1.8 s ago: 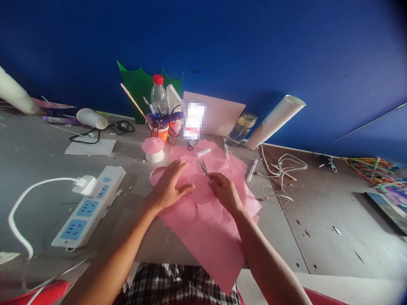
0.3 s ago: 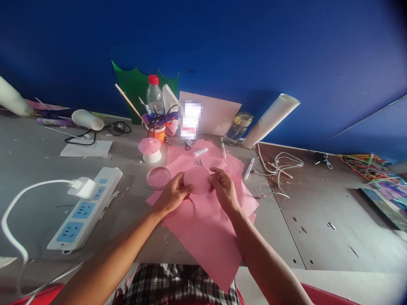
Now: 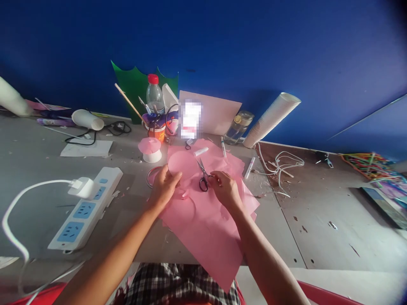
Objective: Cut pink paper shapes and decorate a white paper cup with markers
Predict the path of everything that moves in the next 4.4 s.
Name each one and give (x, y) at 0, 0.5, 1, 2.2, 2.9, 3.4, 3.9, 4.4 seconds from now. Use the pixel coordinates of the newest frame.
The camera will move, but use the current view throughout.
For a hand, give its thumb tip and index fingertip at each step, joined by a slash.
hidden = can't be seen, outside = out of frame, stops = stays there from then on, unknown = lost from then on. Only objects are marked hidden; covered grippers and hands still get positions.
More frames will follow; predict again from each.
black-handled scissors: (204, 175) (205, 175) (206, 177) (200, 185) (197, 190) (198, 191) (203, 180) (198, 183)
right hand: (212, 178)/(209, 176) (206, 182)/(209, 183) (208, 185)/(209, 183) (208, 185)/(202, 182) (201, 189)/(196, 187) (198, 196)/(193, 191) (206, 185)/(198, 184) (197, 193)/(193, 189)

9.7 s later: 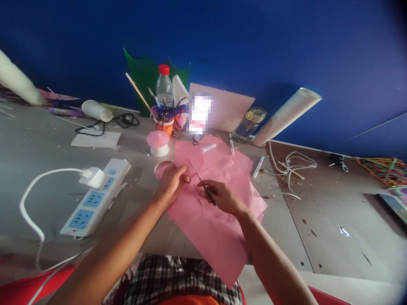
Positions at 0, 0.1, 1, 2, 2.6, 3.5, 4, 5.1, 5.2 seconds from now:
black-handled scissors: (202, 182) (202, 182) (202, 182) (214, 173) (221, 177) (212, 183) (209, 182) stops
right hand: (201, 191)/(196, 187) (202, 191)/(196, 187) (201, 192)/(197, 187) (217, 181)/(215, 174) (228, 182)/(212, 179) (218, 188)/(207, 188) (213, 189)/(206, 187) (210, 189)/(203, 186) (209, 189)/(203, 186)

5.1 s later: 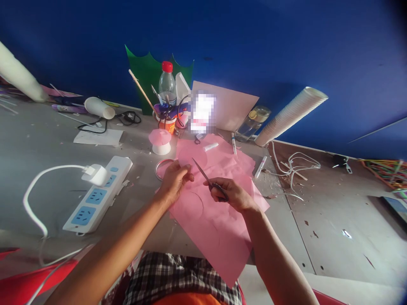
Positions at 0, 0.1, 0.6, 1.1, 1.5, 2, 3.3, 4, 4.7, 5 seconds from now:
black-handled scissors: (209, 181) (209, 181) (226, 173) (223, 170) (223, 173) (225, 167) stops
pink paper circle: (193, 158) (193, 158) (187, 156) (194, 160) (198, 165) (207, 173) (206, 170) (214, 186) (213, 180) (210, 178)
left hand: (192, 166)/(188, 167) (192, 166)/(189, 167) (187, 162)/(183, 163) (194, 168)/(189, 169) (198, 171)/(194, 168) (205, 178)/(199, 167) (206, 177)/(200, 172) (207, 186)/(213, 176) (204, 178)/(204, 172) (201, 178)/(198, 180)
right hand: (212, 188)/(205, 185) (211, 188)/(205, 185) (225, 180)/(219, 175) (223, 180)/(223, 168) (226, 172)/(221, 168) (215, 179)/(211, 170) (212, 177)/(214, 184) (218, 180)/(212, 169) (225, 183)/(220, 182) (216, 183)/(216, 179)

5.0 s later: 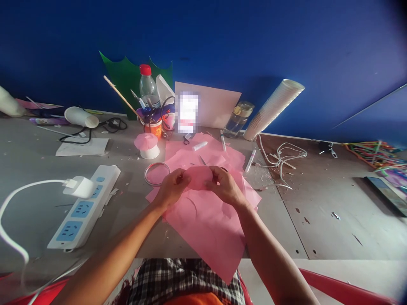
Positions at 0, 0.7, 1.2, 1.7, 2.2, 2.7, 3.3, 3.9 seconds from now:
left hand: (191, 179)/(188, 181) (191, 177)/(188, 186) (193, 177)/(191, 188) (194, 178)/(192, 184) (194, 180)/(192, 184) (194, 180)/(197, 176) (195, 182)/(198, 179) (194, 178)/(194, 179)
right hand: (205, 182)/(206, 178) (201, 181)/(200, 173) (202, 181)/(201, 172) (200, 181)/(198, 177) (201, 182)/(205, 188) (201, 181)/(202, 183) (203, 181)/(204, 187) (205, 180)/(210, 187)

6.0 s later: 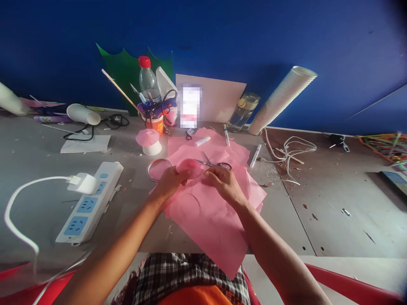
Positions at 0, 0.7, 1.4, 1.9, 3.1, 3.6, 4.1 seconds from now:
pink paper circle: (189, 168) (190, 167) (199, 172) (195, 176) (183, 167) (183, 168) (181, 166)
left hand: (191, 172)/(185, 181) (192, 172)/(188, 180) (195, 175)/(190, 182) (198, 178)/(196, 181) (189, 167)/(186, 169) (189, 169)/(187, 168) (187, 167)/(183, 169)
right hand: (206, 173)/(207, 179) (203, 175)/(204, 181) (207, 174)/(214, 183) (204, 178)/(209, 185) (216, 174)/(215, 167) (217, 175)/(217, 171) (215, 172)/(213, 171)

